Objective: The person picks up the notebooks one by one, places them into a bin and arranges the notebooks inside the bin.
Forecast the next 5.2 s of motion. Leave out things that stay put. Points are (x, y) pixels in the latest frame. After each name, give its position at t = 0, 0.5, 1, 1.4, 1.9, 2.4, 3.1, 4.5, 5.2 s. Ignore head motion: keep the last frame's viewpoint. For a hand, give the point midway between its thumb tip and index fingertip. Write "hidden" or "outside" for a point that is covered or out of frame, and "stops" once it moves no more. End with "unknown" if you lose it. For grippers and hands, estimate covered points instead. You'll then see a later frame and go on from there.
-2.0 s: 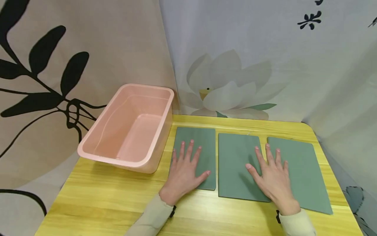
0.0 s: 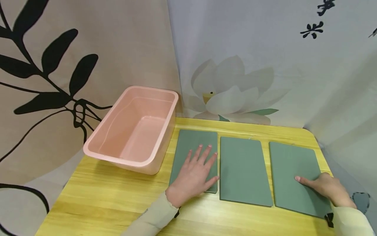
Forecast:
green notebook: (299, 178) (300, 177) (304, 178) (305, 177) (315, 166) (276, 154) (193, 137) (136, 129) (145, 141)
left hand: (214, 165) (193, 146) (130, 127) (99, 128) (100, 134) (99, 134) (98, 134) (97, 134) (100, 132)
right hand: (304, 184) (308, 177) (321, 168) (321, 157) (338, 152) (301, 141) (219, 118) (147, 111) (139, 115)

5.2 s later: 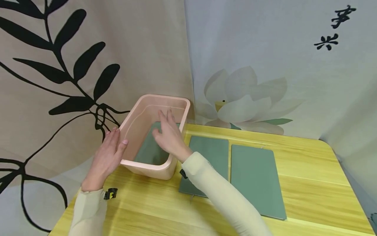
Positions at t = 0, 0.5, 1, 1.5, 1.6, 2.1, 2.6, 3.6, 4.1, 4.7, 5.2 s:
right hand: (155, 119) (182, 137) (220, 153) (249, 164) (252, 167) (260, 177) (260, 177) (261, 173) (263, 174) (264, 171) (269, 167)

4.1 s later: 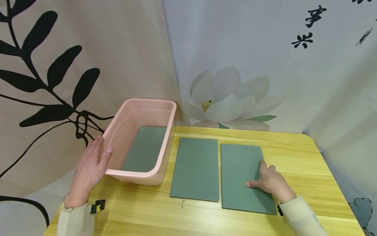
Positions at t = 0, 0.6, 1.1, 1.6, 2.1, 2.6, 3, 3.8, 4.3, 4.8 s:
green notebook: (246, 178) (246, 178) (247, 177) (248, 176) (252, 174) (248, 170) (240, 167) (207, 155) (179, 143) (161, 134)
right hand: (251, 171) (252, 168) (256, 164) (258, 163) (265, 160) (264, 158) (258, 154) (229, 140) (200, 129) (179, 119)

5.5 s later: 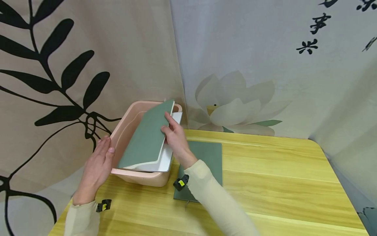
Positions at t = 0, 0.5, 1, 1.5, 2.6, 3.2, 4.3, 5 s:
green notebook: (150, 136) (141, 136) (144, 145) (151, 149) stops
green notebook: (205, 167) (205, 167) (205, 167) (205, 167) (205, 167) (202, 169) (213, 171) (212, 169)
right hand: (160, 119) (150, 119) (147, 122) (158, 130) (192, 175) (195, 185) (211, 173) (214, 170)

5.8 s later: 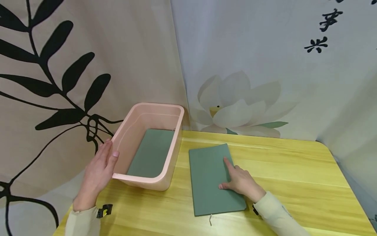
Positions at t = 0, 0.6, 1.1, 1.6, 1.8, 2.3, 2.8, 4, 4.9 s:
green notebook: (214, 179) (215, 180) (219, 181) (220, 180) (221, 179) (228, 171) (230, 167) (197, 140) (164, 128)
right hand: (219, 172) (220, 173) (227, 172) (228, 169) (230, 168) (241, 163) (246, 159) (218, 132) (177, 114)

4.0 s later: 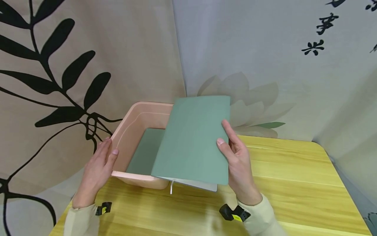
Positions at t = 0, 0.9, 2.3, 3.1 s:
green notebook: (197, 139) (164, 126) (141, 138) (151, 150)
right hand: (218, 131) (178, 113) (149, 125) unknown

